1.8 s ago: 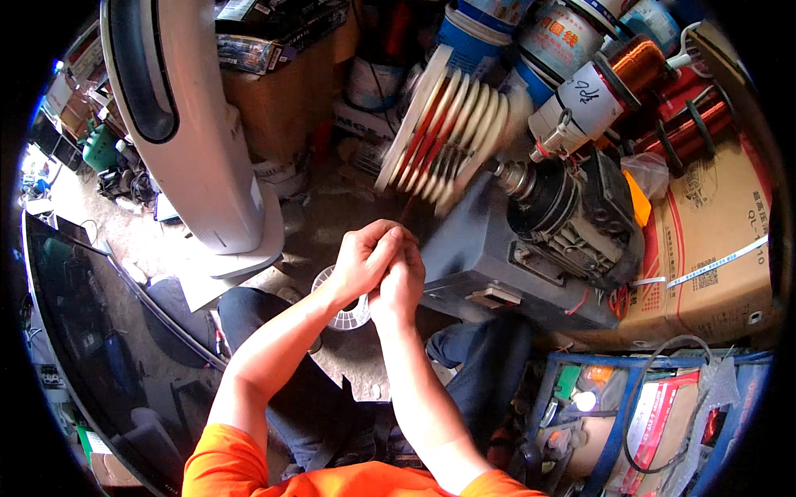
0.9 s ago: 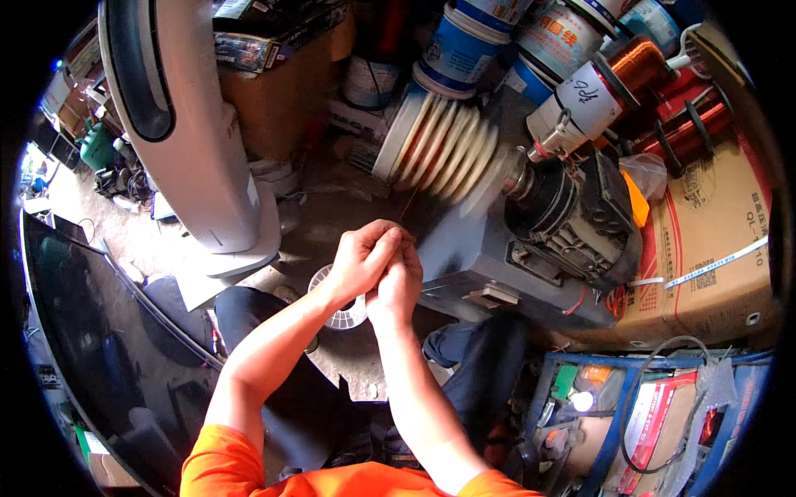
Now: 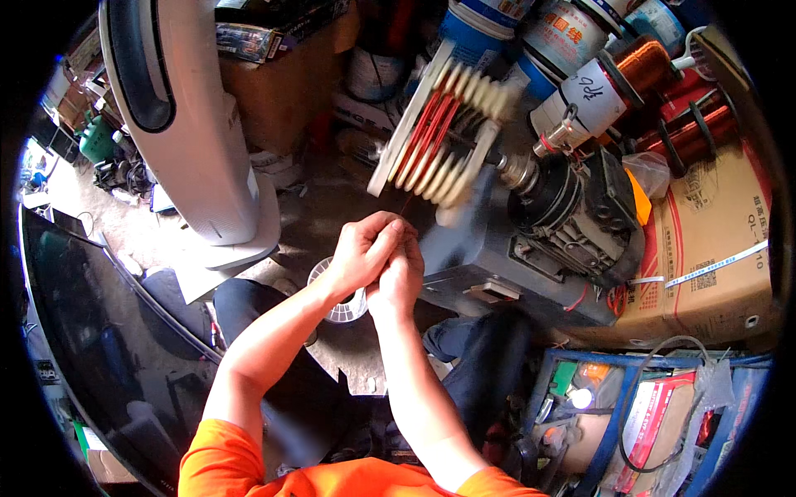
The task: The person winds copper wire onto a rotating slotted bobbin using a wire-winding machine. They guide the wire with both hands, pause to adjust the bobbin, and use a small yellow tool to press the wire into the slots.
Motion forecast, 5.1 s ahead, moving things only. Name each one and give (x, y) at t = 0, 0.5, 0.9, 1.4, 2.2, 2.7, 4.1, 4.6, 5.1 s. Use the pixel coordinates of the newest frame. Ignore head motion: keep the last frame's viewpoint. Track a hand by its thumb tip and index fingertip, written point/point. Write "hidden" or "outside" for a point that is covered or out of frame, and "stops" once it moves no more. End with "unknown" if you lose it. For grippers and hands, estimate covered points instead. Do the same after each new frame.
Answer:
cream slotted winding bobbin: (440, 134) (440, 134) (440, 134) (440, 134) (440, 134) (440, 134) (440, 134) (439, 135) (458, 122)
left hand: (396, 224)/(408, 232) (394, 223)/(403, 229) (394, 222)/(404, 229) (395, 221)/(404, 229) (393, 222)/(403, 229) (395, 223)/(405, 228) (397, 225)/(406, 231) (379, 204)/(382, 183) (417, 102)/(404, 108)
right hand: (397, 231)/(389, 225) (396, 230)/(385, 225) (394, 230)/(383, 225) (395, 229)/(382, 227) (393, 229)/(384, 223) (393, 231)/(382, 228) (395, 232)/(387, 227) (397, 229)/(387, 241) (401, 219)/(387, 224)

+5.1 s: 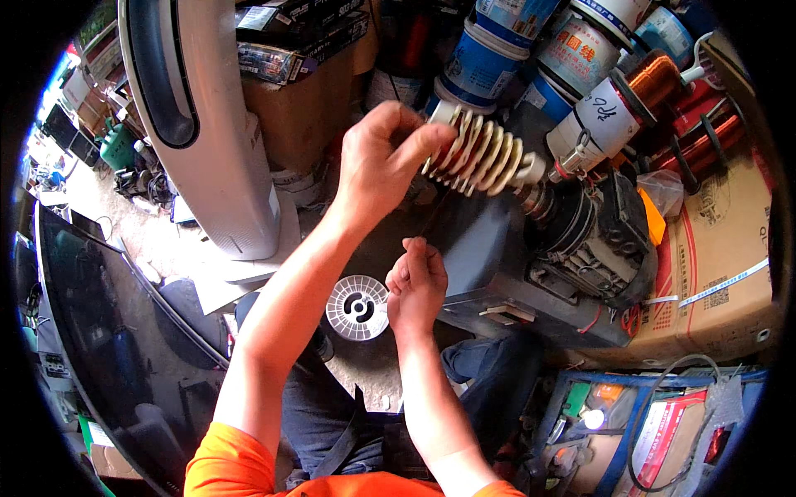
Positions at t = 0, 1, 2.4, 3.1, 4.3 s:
cream slotted winding bobbin: (476, 153) (474, 156) (459, 159) (465, 163) (494, 148)
thin copper wire strand: (432, 221) (430, 222) (429, 232) (436, 227) (475, 198)
left hand: (437, 130)/(425, 135) (393, 170)/(408, 187) (427, 246)/(427, 240) (428, 233)/(422, 228) (450, 127)/(427, 127)
right hand: (421, 243)/(407, 247) (426, 228)/(414, 234) (421, 261)/(414, 261) (428, 251)/(420, 250) (478, 212)/(467, 217)

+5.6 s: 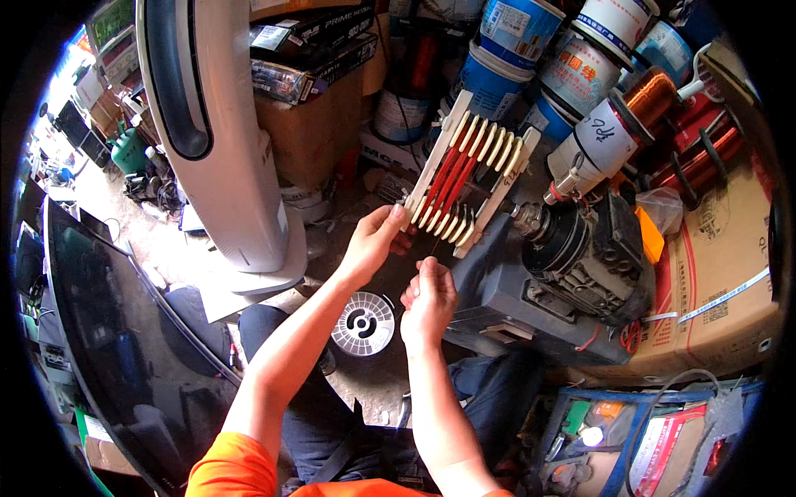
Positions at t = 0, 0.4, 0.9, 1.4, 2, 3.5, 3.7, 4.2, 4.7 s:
left hand: (397, 208)/(410, 222) (427, 276)/(436, 267) (425, 280)/(436, 272) (424, 279)/(434, 273) (424, 281)/(436, 276) (422, 279)/(435, 272) stops

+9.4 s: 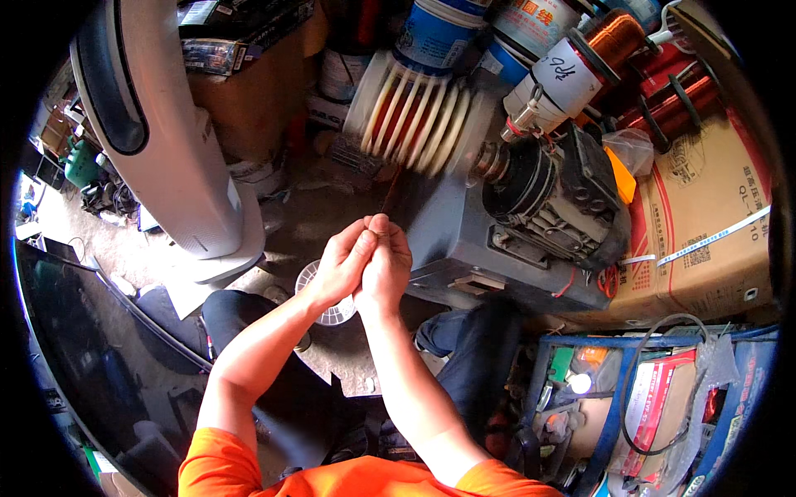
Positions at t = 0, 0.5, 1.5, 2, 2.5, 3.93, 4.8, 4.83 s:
left hand: (373, 233)/(387, 229) (374, 233)/(387, 233) (374, 233)/(387, 232) (375, 232)/(388, 229) (376, 234)/(389, 228) (359, 78)/(374, 102) (373, 68)/(387, 90) (380, 69)/(391, 86)
right hand: (381, 221)/(371, 225) (381, 221)/(370, 226) (380, 223)/(370, 225) (382, 222)/(370, 226) (383, 221)/(372, 226) (387, 216)/(374, 223) (393, 208)/(380, 216) (393, 208)/(379, 216)

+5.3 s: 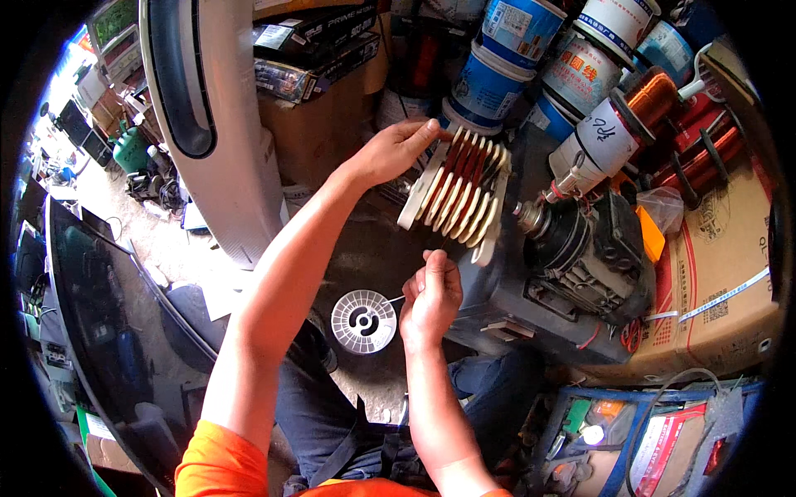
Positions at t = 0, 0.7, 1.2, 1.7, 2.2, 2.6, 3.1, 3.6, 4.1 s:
cream slotted winding bobbin: (461, 190) (487, 180) (471, 189) (481, 192) (468, 193) (471, 190) (461, 185) (472, 177) (465, 194)
thin copper wire strand: (442, 245) (439, 246) (418, 267) stops
small yellow plastic bin: (650, 235) (650, 235) (650, 235) (642, 229) (622, 361) (405, 371) (393, 352) (383, 335) (374, 319)
left hand: (437, 128)/(447, 137) (482, 199)/(478, 138) (473, 182)/(468, 131) (468, 180)/(464, 129) (476, 181)/(469, 126) (484, 193)/(481, 135) (489, 197)/(484, 144) (473, 205)/(474, 164) (484, 197)/(477, 153)
right hand: (441, 253)/(427, 259) (435, 249)/(423, 252) (552, 350)/(547, 340) (643, 251)/(650, 239) (649, 390)/(653, 384) (421, 381)/(424, 378) (378, 338)/(381, 330) (362, 305)/(364, 302) (371, 321)/(372, 320)

